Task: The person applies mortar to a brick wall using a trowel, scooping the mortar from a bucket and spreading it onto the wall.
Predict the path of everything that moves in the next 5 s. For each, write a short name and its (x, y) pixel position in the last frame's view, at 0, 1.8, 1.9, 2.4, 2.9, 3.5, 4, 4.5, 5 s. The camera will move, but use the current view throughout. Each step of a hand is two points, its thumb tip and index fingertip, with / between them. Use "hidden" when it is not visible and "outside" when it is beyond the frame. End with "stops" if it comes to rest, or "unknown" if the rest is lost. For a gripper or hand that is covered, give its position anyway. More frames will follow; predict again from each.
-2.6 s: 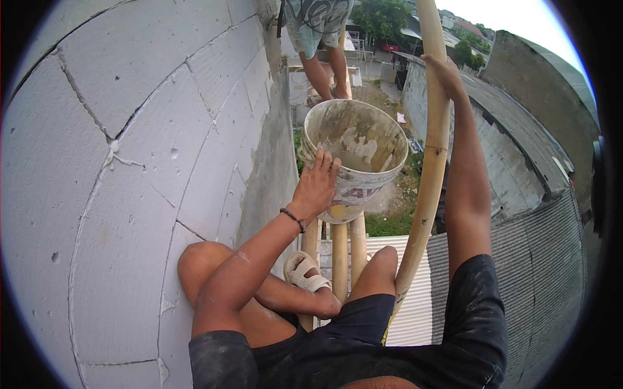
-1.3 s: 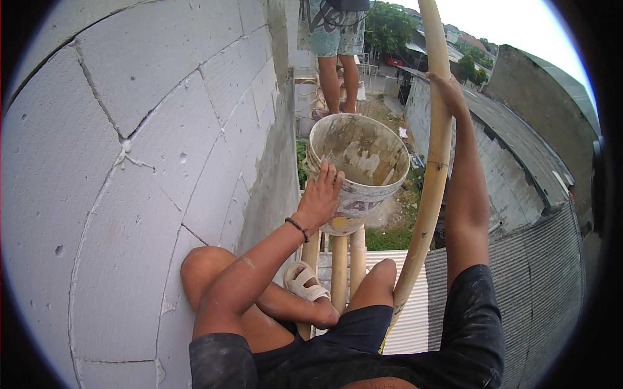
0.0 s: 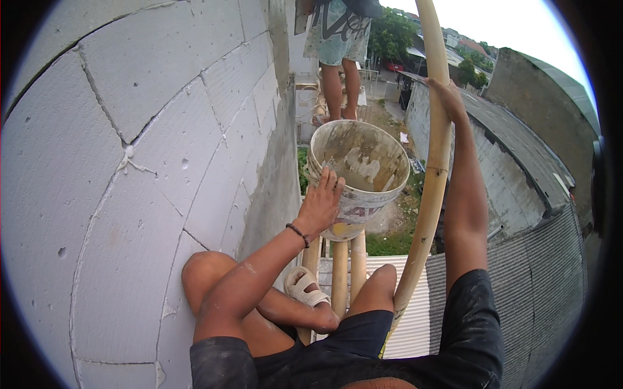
left hand: (336, 207)/(341, 179) (335, 207)/(342, 181) (336, 209)/(341, 179) (336, 203)/(341, 180) (336, 206)/(339, 179) (336, 210)/(340, 179) (329, 218)/(332, 178) (325, 215)/(333, 175) (339, 213)/(342, 178)
right hand: (428, 79)/(438, 83) (430, 83)/(437, 86) (428, 82)/(435, 86) (429, 82)/(437, 85) (430, 80)/(436, 84) (428, 91)/(437, 94) (419, 107)/(433, 107) (420, 108)/(433, 107) (428, 112)/(436, 109)

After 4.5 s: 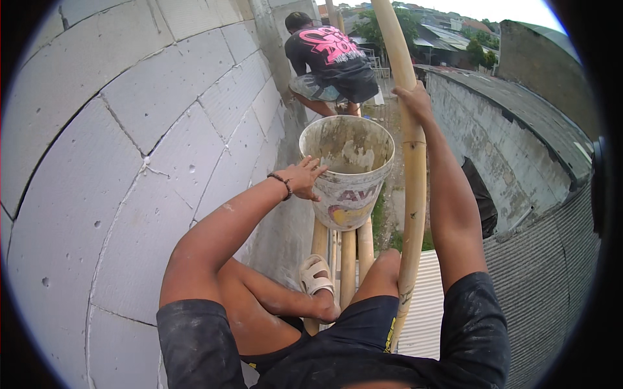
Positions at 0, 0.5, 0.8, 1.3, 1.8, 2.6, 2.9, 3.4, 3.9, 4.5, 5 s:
white mortar-stained plastic bucket: (347, 171) (344, 167) (338, 165) (331, 160) (341, 161) (341, 163) (342, 162) (343, 168) stops
left hand: (319, 202)/(324, 166) (331, 198)/(332, 167) (336, 190)/(332, 166) (333, 158)/(324, 157) (316, 150)/(298, 139) (315, 145)/(306, 142) (311, 142)/(293, 140) (321, 159)/(294, 152) (320, 159)/(298, 145) stops
right hand: (394, 90)/(411, 86) (401, 91)/(412, 87) (401, 88)/(412, 88) (407, 90)/(418, 91) (406, 88)/(418, 92) (410, 90)/(421, 94) (404, 87)/(418, 92) (401, 90)/(413, 90) (404, 94)/(425, 89) (406, 95)/(422, 89) (403, 92)/(419, 90)

